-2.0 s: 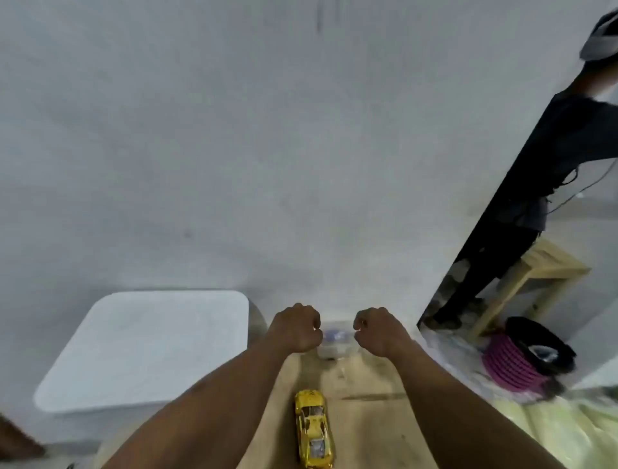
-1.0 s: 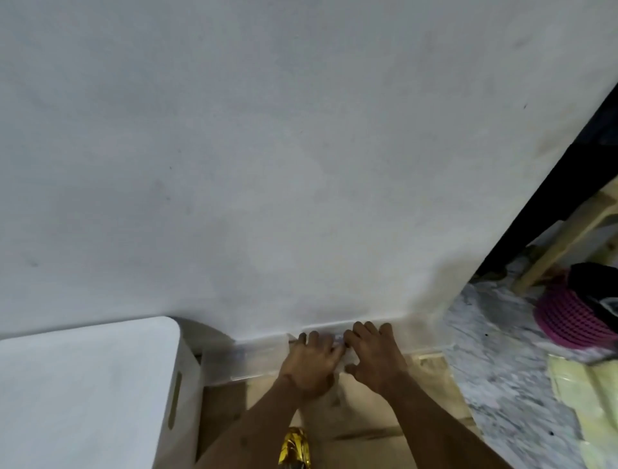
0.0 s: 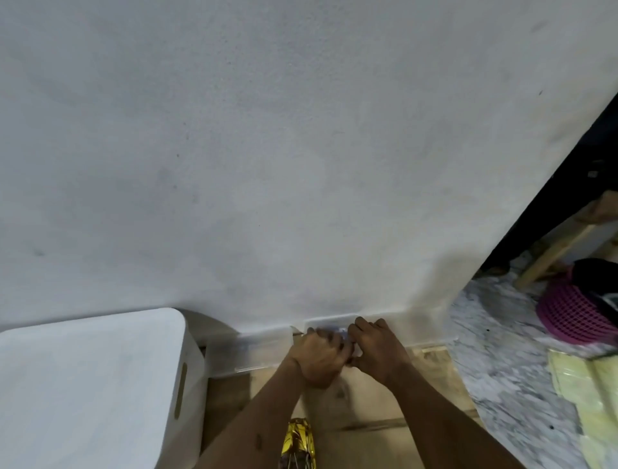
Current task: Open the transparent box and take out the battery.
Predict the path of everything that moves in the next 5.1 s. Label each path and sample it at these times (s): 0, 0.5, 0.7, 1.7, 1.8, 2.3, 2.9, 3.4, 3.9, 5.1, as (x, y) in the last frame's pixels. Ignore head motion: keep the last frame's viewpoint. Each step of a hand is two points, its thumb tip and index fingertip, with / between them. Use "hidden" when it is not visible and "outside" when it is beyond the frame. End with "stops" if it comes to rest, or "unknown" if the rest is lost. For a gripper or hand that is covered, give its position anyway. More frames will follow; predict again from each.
small square transparent box with lid: (341, 333) (339, 339) (338, 339) (330, 343) (330, 343) (330, 342) (330, 340) (333, 343) (331, 342) (328, 350)
bunch of blue and white batteries: (342, 335) (342, 335) (342, 335) (327, 342) (325, 343) (317, 354) (320, 356) (312, 354) (314, 346) (353, 361)
left hand: (332, 367)/(335, 341) (322, 371)/(329, 349) (327, 367)/(327, 348) (318, 311)/(315, 315) (317, 311)/(314, 317) (313, 310)/(313, 311) (309, 313)/(314, 305) (306, 314)/(317, 306) (303, 318)/(317, 311) (330, 369)/(315, 342)
right hand: (354, 385)/(354, 350) (349, 376)/(354, 348) (347, 368)/(352, 344) (335, 350)/(329, 330) (336, 351)/(332, 330) (340, 342)/(334, 332) (333, 357)/(328, 349) (309, 352)/(321, 351) (314, 348)/(321, 343) (339, 362)/(336, 342)

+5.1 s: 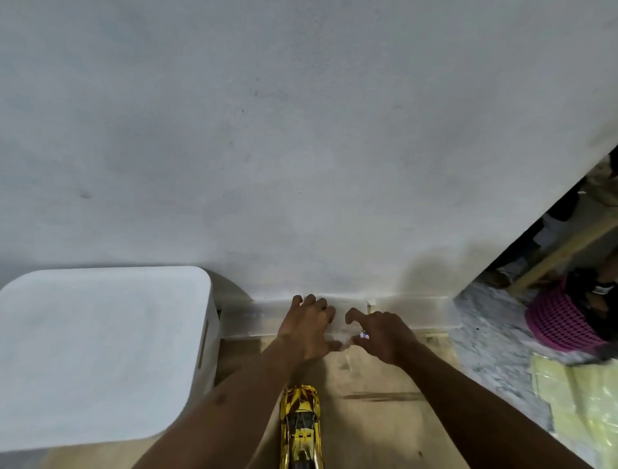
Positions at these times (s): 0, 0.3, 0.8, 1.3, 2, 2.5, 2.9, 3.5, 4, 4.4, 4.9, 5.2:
bunch of blue and white batteries: (364, 335) (368, 331) (371, 378) (375, 437) (363, 389) (346, 409) (332, 426) stops
thin clear-handled screwdriver: hidden hidden hidden hidden hidden hidden hidden hidden (265, 318) (258, 318) (269, 319) (283, 326)
left hand: (342, 341)/(327, 315) (340, 333)/(328, 313) (317, 354)/(316, 339) (292, 415)/(289, 397) (276, 394)/(277, 383) (251, 340)/(253, 319) (246, 337)/(254, 307) (244, 322)/(254, 305) (242, 298)/(252, 280) (241, 297)/(250, 278) (239, 297)/(249, 281) (239, 291)/(253, 277)
right hand: (349, 336)/(348, 317) (352, 334)/(349, 315) (360, 380)/(371, 377) (355, 438)/(370, 449) (363, 417)/(372, 385) (274, 338)/(269, 321) (292, 338)/(283, 318) (292, 347)/(289, 309) (282, 339)/(301, 288) (272, 322)/(269, 319) (285, 318)/(281, 310) (292, 324)/(283, 317)

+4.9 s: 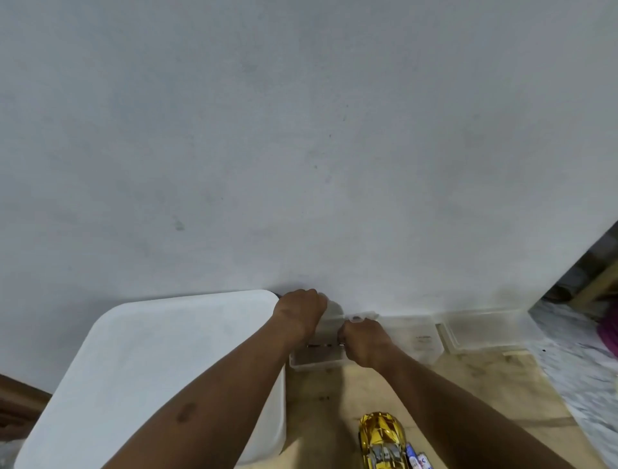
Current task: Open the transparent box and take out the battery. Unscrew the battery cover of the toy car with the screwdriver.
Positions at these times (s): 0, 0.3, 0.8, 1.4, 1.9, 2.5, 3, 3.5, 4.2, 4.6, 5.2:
gold toy car: (383, 446) (383, 446) (383, 446) (383, 446) (383, 446) (386, 445) (382, 453) (395, 423) (391, 413) (397, 409) (391, 408)
long transparent box with lid: (328, 340) (333, 342) (343, 345) (331, 380) stops
thin clear-handled screwdriver: (333, 344) (351, 350) (389, 367) (397, 352) (471, 453) outside outside (468, 447) (470, 421) (468, 413) (455, 374)
left hand: (306, 321)/(312, 304) (307, 314)/(317, 300) (304, 335)/(314, 323) (325, 363)/(325, 349) (372, 468)/(358, 454) outside/(398, 448) outside/(406, 427) (418, 431)/(425, 440) (413, 420)/(415, 418) (405, 433)/(406, 413) (414, 444)/(408, 414)
right hand: (350, 341)/(344, 334) (361, 347)/(350, 340) (372, 352)/(364, 329) (385, 365)/(389, 354) (469, 467)/outside outside outside (447, 439)/(455, 430) (459, 426)/(462, 409) (455, 409)/(457, 399) (447, 368)/(447, 354)

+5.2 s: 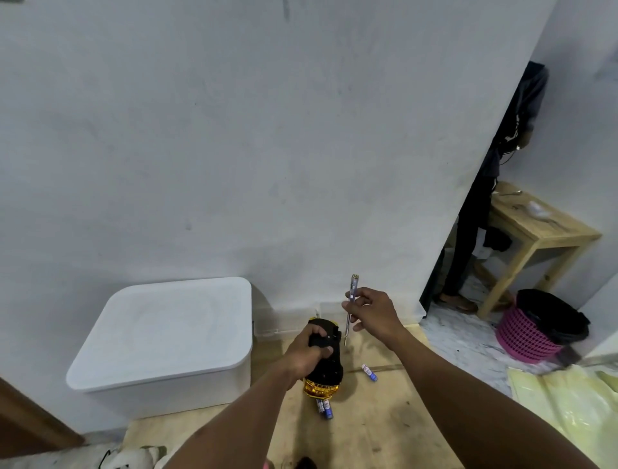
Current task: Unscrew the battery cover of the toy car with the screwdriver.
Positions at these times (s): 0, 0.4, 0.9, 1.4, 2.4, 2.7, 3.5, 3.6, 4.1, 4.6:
gold toy car: (324, 359) (329, 357) (331, 360) (330, 357) (322, 353) (321, 351) (319, 349) (320, 349) (318, 347) (314, 345)
thin clear-handled screwdriver: (350, 308) (346, 297) (344, 298) (340, 298) (330, 298) (327, 296) (324, 295) (324, 295) (324, 292) (322, 290)
black battery cover: (326, 345) (329, 345) (331, 348) (330, 347) (321, 342) (319, 341) (319, 339) (318, 339) (318, 337) (314, 335)
left hand: (329, 351)/(327, 337) (329, 344)/(333, 331) (330, 347)/(331, 333) (330, 347)/(333, 331) (322, 342)/(322, 326) (320, 341)/(320, 326) (317, 340)/(320, 323) (318, 340)/(320, 322) (318, 338)/(323, 321) (314, 336)/(316, 318)
right hand: (346, 305)/(347, 299) (341, 300)/(345, 285) (340, 300)/(343, 285) (337, 301)/(336, 284) (324, 290)/(334, 271) (335, 290)/(332, 270) (330, 282)/(327, 263) (330, 281)/(326, 261) (328, 281)/(329, 255) (324, 281)/(327, 263)

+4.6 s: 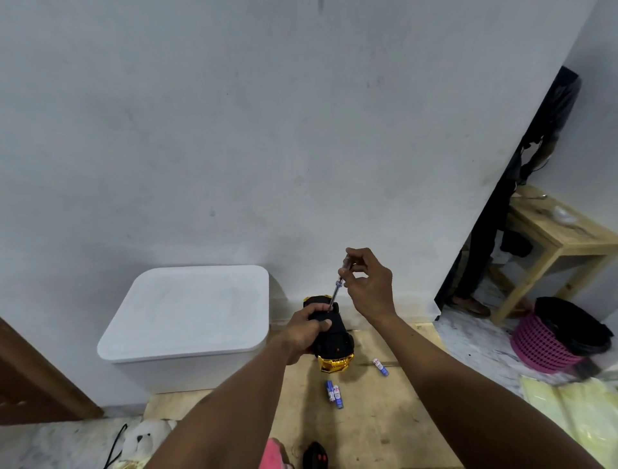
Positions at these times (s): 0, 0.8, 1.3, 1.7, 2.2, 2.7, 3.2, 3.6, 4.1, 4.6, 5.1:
thin clear-handled screwdriver: (340, 280) (332, 278) (332, 279) (333, 279) (330, 279) stops
right hand: (342, 272)/(346, 255) (332, 277)/(329, 248) (334, 272)/(333, 249) (339, 268)/(337, 251) (331, 269)/(335, 251) (330, 271)/(328, 251) (329, 266)/(330, 247) (331, 268)/(328, 248) (323, 269)/(327, 247) (330, 268)/(330, 249) (329, 269)/(330, 247)

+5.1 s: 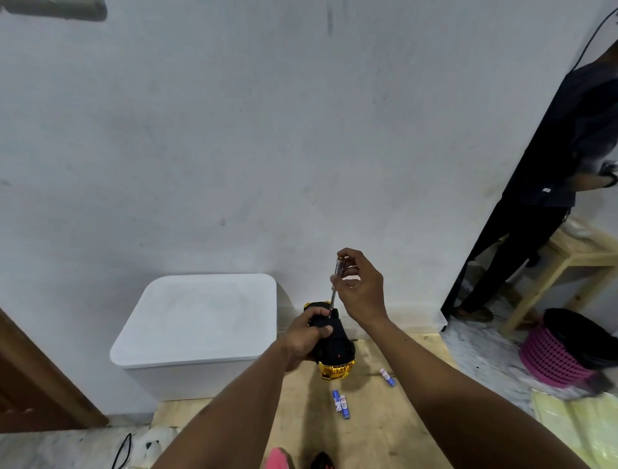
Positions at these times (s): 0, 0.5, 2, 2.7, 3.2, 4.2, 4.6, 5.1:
gold toy car: (331, 340) (329, 342) (330, 341) (333, 341) (328, 345) (330, 372) (334, 359) (329, 354)
thin clear-handled screwdriver: (335, 285) (336, 288) (338, 289) (338, 287) (371, 311) (387, 426) stops
black battery cover: (330, 331) (329, 332) (329, 331) (332, 331) (326, 334) (328, 362) (332, 344) (338, 329)
left hand: (330, 330)/(331, 316) (329, 332)/(330, 316) (330, 331)/(330, 317) (334, 332)/(334, 316) (327, 334)/(331, 319) (329, 366)/(331, 345) (332, 360)/(335, 328) (314, 346)/(325, 329)
right hand: (337, 278)/(338, 256) (333, 277)/(339, 255) (335, 276)/(342, 259) (337, 278)/(337, 255) (374, 293)/(381, 278) (365, 368)/(361, 358) (332, 342)/(330, 336) (346, 327)/(343, 320)

